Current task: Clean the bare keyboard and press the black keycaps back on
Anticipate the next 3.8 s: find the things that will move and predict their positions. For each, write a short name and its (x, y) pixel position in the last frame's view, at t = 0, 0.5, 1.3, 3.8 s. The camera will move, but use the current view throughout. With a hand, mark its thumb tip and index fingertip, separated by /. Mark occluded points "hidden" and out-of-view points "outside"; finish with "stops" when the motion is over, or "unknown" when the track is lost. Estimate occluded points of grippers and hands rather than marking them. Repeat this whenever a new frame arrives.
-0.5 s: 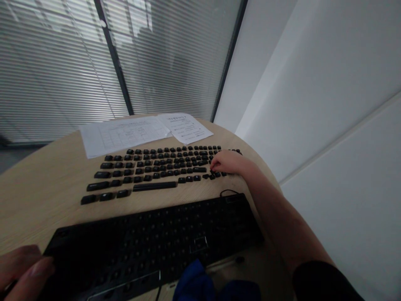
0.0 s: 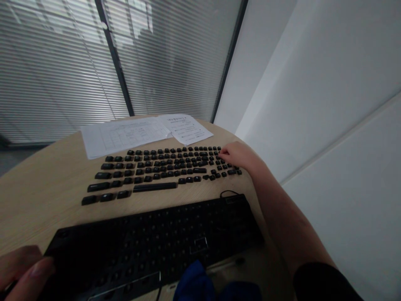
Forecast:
small black keycap: (130, 152) (130, 152) (125, 151) (67, 233)
right hand: (220, 155)/(221, 159) (233, 149)/(233, 153) (262, 163)/(260, 164) (257, 161)/(254, 161)

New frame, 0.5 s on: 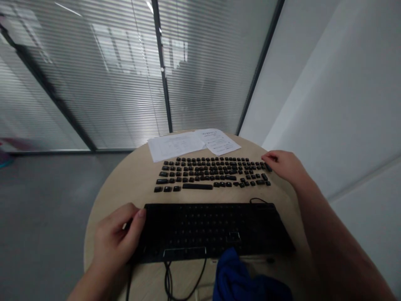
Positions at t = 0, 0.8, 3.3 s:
small black keycap: (179, 159) (176, 156) (149, 206)
left hand: (144, 213)/(138, 232) (179, 158)/(178, 153) (143, 208)/(144, 208)
right hand: (263, 158)/(263, 162) (294, 175)/(292, 175) (288, 171)/(285, 171)

